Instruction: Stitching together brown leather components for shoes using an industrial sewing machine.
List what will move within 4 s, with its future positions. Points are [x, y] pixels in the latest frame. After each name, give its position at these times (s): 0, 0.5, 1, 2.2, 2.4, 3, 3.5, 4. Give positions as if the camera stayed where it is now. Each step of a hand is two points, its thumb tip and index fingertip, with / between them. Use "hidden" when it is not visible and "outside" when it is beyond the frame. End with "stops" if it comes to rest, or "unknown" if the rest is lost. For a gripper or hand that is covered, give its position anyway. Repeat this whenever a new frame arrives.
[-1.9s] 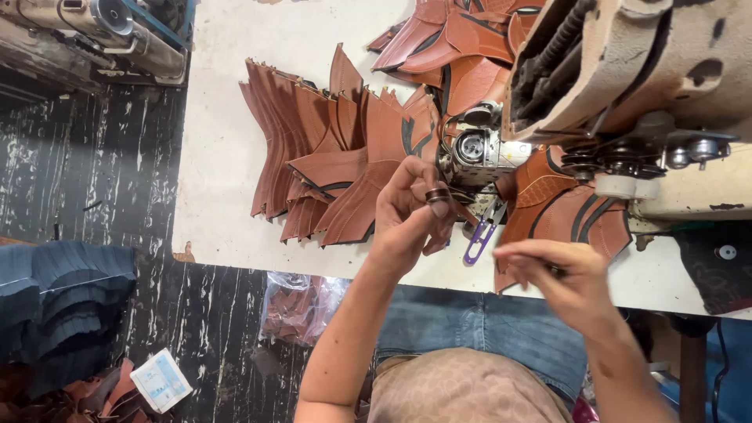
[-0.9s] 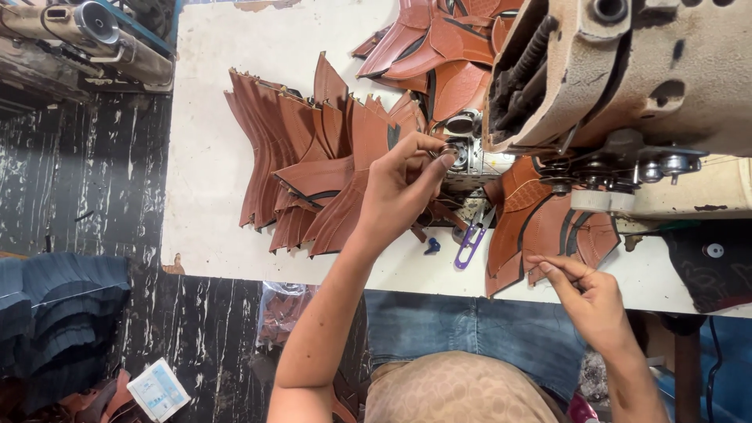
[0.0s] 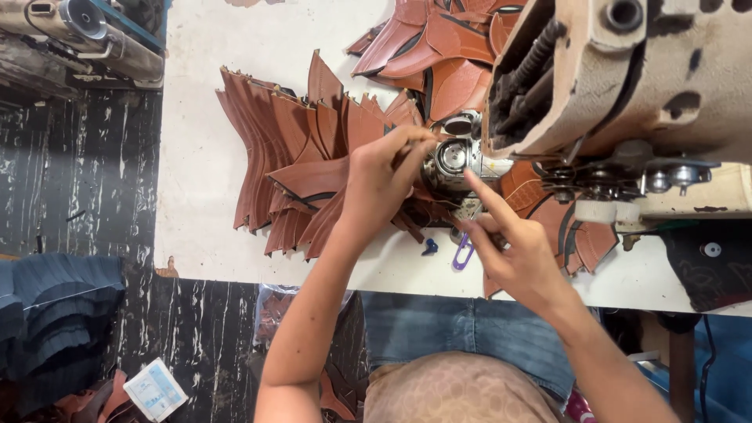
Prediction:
purple thread snips: [465, 247] [465, 247] [465, 247] [454, 313] [427, 318] [420, 198] [457, 84] [459, 111]
left hand: [427, 143]/[428, 136] [482, 127]/[486, 127] [420, 265]/[430, 253] [443, 325]/[454, 302] [450, 325]/[452, 302] [450, 203]/[463, 187] [483, 93]/[488, 92] [474, 128]/[449, 140]
right hand: [465, 235]/[469, 174] [447, 228]/[425, 205] [450, 220]/[441, 197] [449, 237]/[438, 204] [485, 237]/[477, 244] [495, 311]/[479, 308] [477, 245]/[457, 228] [439, 282]/[415, 268]

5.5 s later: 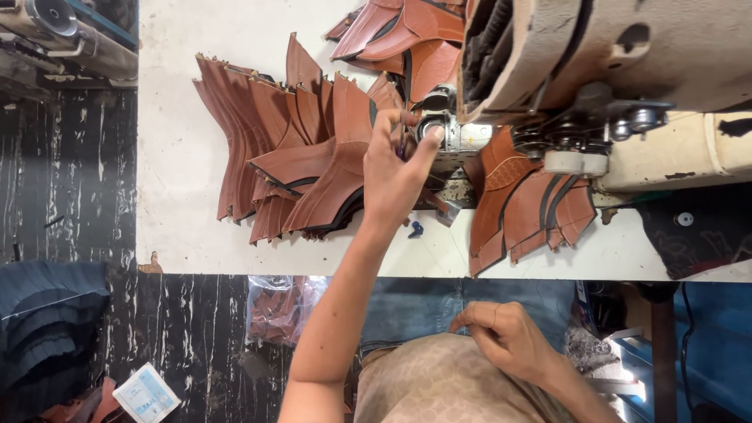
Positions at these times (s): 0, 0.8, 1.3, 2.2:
purple thread snips: [403, 143] [524, 329] [537, 292] [543, 237]
left hand: [435, 132]/[415, 127] [577, 346]/[591, 343] [573, 299]/[576, 299] [583, 240]/[588, 246]
right hand: [474, 325]/[457, 325] [563, 301]/[550, 284] [669, 257]/[674, 232] outside

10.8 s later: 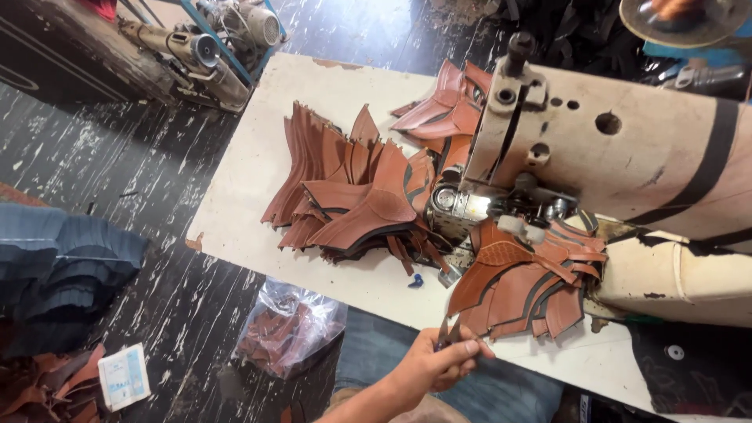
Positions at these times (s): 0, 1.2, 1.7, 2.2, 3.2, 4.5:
purple thread snips: [445, 337] [447, 339] [423, 335] [165, 290] [419, 337] [400, 327]
left hand: [474, 345]/[486, 357] [475, 343]/[481, 361] [457, 336]/[464, 350] [207, 266]/[226, 266] [430, 344]/[447, 309] [425, 328]/[427, 330]

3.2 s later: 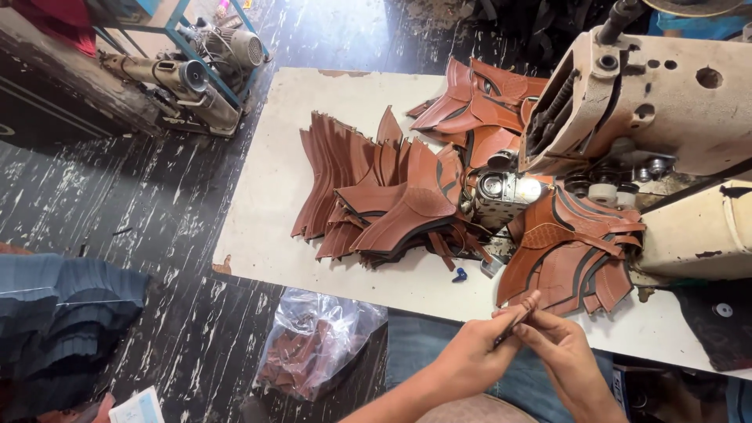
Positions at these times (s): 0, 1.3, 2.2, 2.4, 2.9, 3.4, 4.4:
purple thread snips: [508, 330] [476, 324] [449, 304] [451, 299] [421, 283] [460, 304] [449, 282]
left hand: [522, 335]/[531, 298] [503, 322]/[505, 323] [436, 276]/[468, 290] [436, 270]/[464, 276] [403, 256]/[428, 251] [448, 271]/[474, 276] [456, 283]/[459, 270]
right hand: [524, 327]/[508, 314] [552, 293]/[543, 290] [504, 350]/[509, 352] [502, 350]/[505, 353] [498, 319]/[500, 313] [480, 301]/[478, 291] [656, 400]/[648, 419]

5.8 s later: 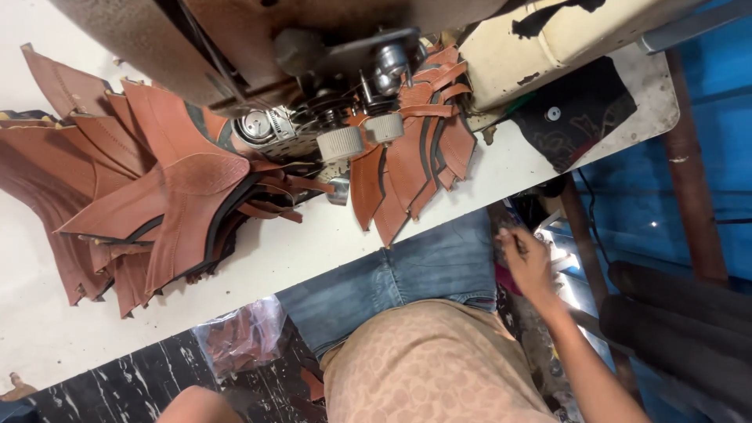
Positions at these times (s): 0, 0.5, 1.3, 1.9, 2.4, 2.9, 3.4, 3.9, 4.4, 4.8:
purple thread snips: hidden hidden [246, 251] [161, 157] [157, 155] [169, 147] [176, 220] [432, 213] [581, 141] [571, 142]
curved metal bobbin cover: [338, 190] [338, 190] [293, 207] [229, 147] [223, 148] [235, 139] [218, 142] hidden hidden hidden
right hand: [502, 236]/[500, 236] [445, 267]/[447, 260] [519, 228]/[523, 224] [492, 208]/[494, 204] [502, 207]/[505, 202] [506, 204]/[509, 198] [440, 217]/[442, 209] [440, 213]/[424, 215] [577, 150]/[576, 137] [567, 152]/[579, 139]

